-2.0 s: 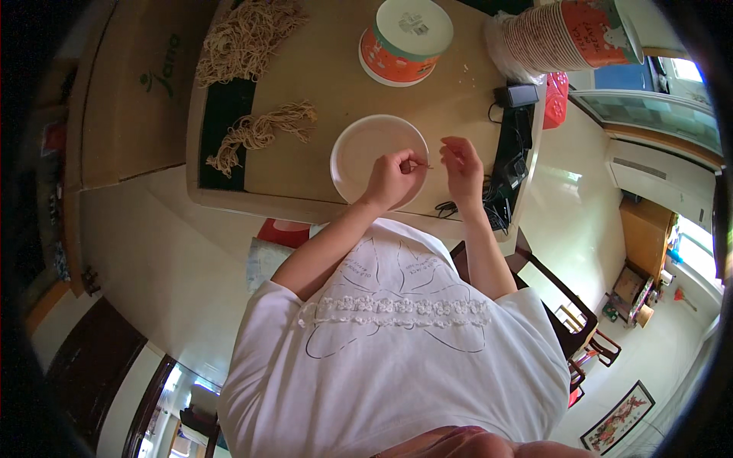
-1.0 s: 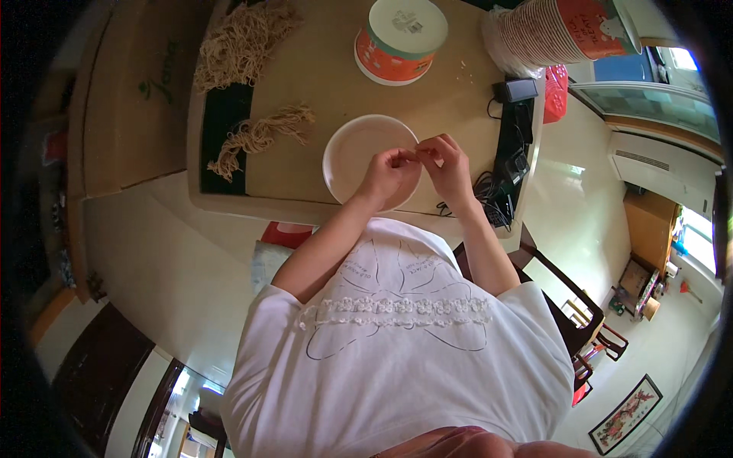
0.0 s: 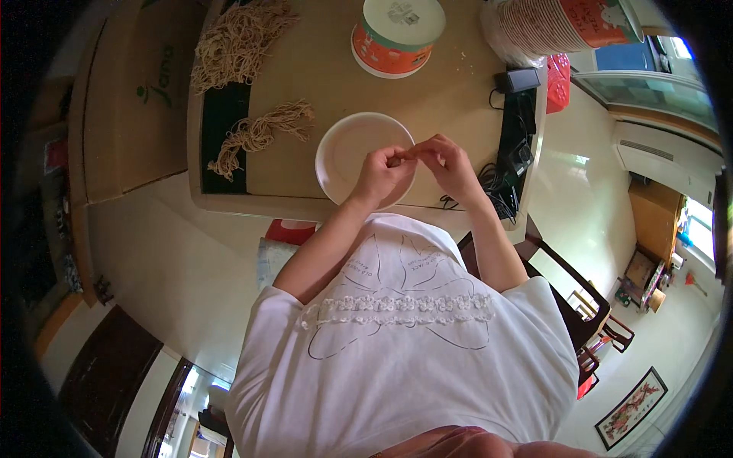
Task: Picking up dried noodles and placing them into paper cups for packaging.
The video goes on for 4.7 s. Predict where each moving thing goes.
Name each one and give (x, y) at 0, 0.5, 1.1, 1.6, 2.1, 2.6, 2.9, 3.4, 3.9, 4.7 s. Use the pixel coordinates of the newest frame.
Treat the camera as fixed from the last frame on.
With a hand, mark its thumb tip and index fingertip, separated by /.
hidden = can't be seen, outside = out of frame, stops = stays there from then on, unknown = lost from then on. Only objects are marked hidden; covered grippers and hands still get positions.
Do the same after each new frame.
left hand: (412, 163)/(414, 160) (412, 160)/(405, 158) (405, 155)/(406, 157) (406, 154)/(409, 156) (406, 156)/(407, 157) (407, 153)/(412, 154) (407, 155)/(412, 156) (407, 151)/(413, 155) (409, 154)/(413, 154) (403, 148)/(410, 155)
right hand: (420, 157)/(417, 151) (419, 161)/(417, 155) (421, 161)/(415, 156) (425, 161)/(421, 154) (420, 159)/(418, 155) (422, 155)/(420, 150) (423, 159)/(423, 153) (420, 159)/(419, 152) (410, 142)/(408, 139) (417, 159)/(420, 152)

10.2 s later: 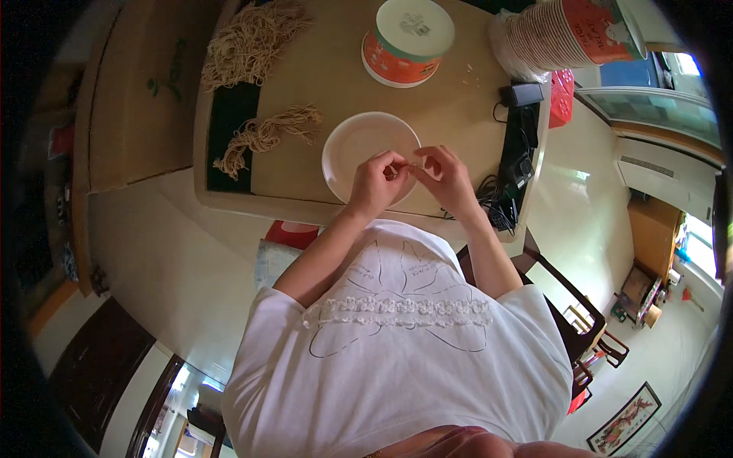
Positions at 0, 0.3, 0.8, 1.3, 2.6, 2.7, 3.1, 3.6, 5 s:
left hand: (406, 168)/(403, 163) (405, 167)/(402, 164) (400, 158)/(403, 168) (408, 160)/(418, 175) (419, 169)/(419, 168) (418, 169)/(416, 168) (410, 171)/(404, 167) stops
right hand: (423, 165)/(424, 157) (426, 166)/(429, 157) (427, 170)/(429, 165) (429, 171)/(433, 175) (430, 166)/(430, 163) (429, 164)/(429, 161) (415, 159)/(415, 155) (411, 159)/(411, 154) (418, 166)/(419, 159)

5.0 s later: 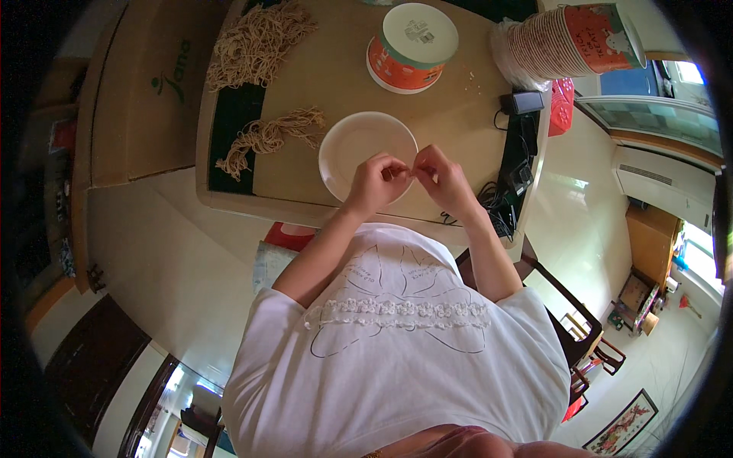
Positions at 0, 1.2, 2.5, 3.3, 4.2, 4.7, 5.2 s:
thin beige string: (410, 173) (411, 171) (397, 164) stops
left hand: (407, 173)/(404, 170) (406, 169)/(412, 170) (388, 171)/(387, 166) (404, 175)/(403, 171) (395, 162)/(398, 164) (393, 164)/(395, 167) (392, 161)/(393, 169)
right hand: (419, 171)/(420, 164) (419, 173)/(417, 169) (409, 168)/(408, 165) (408, 165)/(405, 160) (408, 174)/(411, 172) stops

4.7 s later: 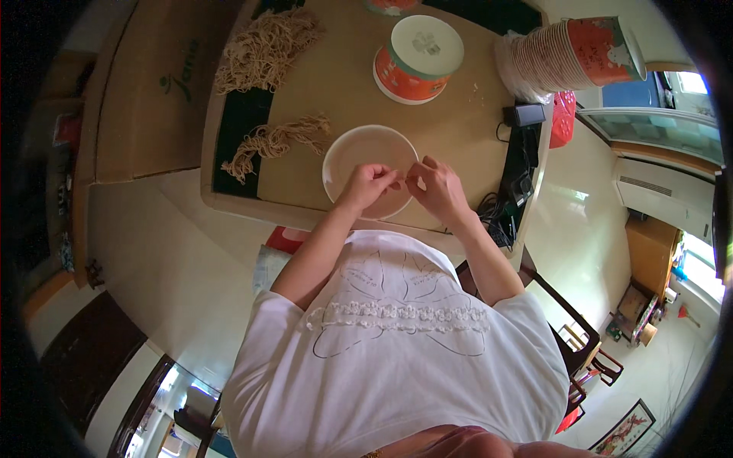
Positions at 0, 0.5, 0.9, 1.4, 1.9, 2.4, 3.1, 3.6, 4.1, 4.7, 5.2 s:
orange paper cup with white interior: (371, 172) (372, 172) (372, 174) (373, 178) (368, 180) (365, 183) (406, 160) (395, 143) (413, 157) (401, 152) (404, 143)
thin beige string: (402, 179) (403, 176) (402, 174) (399, 176) (405, 169) (398, 172) (407, 163) (407, 172) (396, 163) (388, 168) (408, 197)
left hand: (397, 173)/(399, 176) (396, 170)/(396, 178) (395, 166)/(390, 172) (389, 171)/(384, 173) (402, 167)/(394, 165) (390, 172)/(386, 171) (393, 193)/(386, 198) (391, 230)/(386, 234) (370, 199)/(377, 203) (371, 211)/(373, 208) (392, 191)/(397, 188)
right hand: (414, 182)/(416, 181) (412, 181)/(415, 182) (412, 180)/(413, 180) (415, 181)/(416, 182) (405, 193)/(411, 166) (410, 184)/(413, 163) (437, 139)/(432, 130) (422, 124)/(421, 120) (428, 163)/(426, 148) (402, 206)/(390, 202) (429, 213)/(433, 204)

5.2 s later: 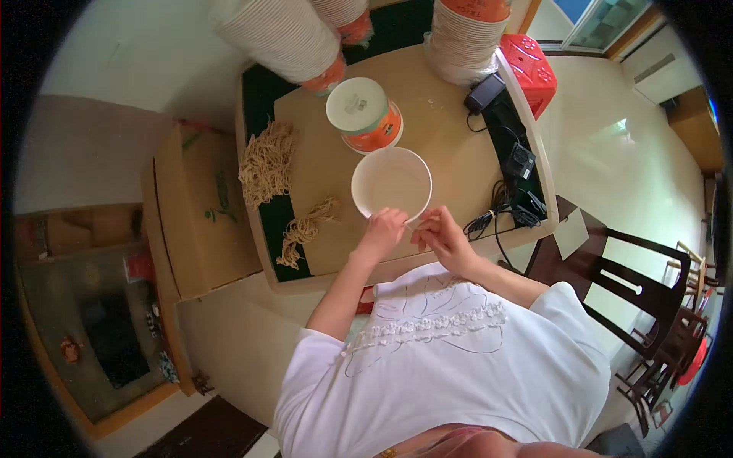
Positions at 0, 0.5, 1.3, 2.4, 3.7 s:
orange paper cup with white interior: (392, 185) (398, 201) (400, 200) (414, 161) (377, 200)
thin beige string: (409, 227) (395, 224) (389, 222) (431, 144) (402, 205)
left hand: (402, 228)/(405, 223) (400, 218)/(399, 207) (390, 217)/(390, 197) (434, 145)/(429, 137) (395, 206)/(394, 196)
right hand: (422, 232)/(421, 223) (412, 208)/(416, 207) (405, 204)/(409, 202) (452, 151)/(456, 148) (417, 187)/(419, 190)

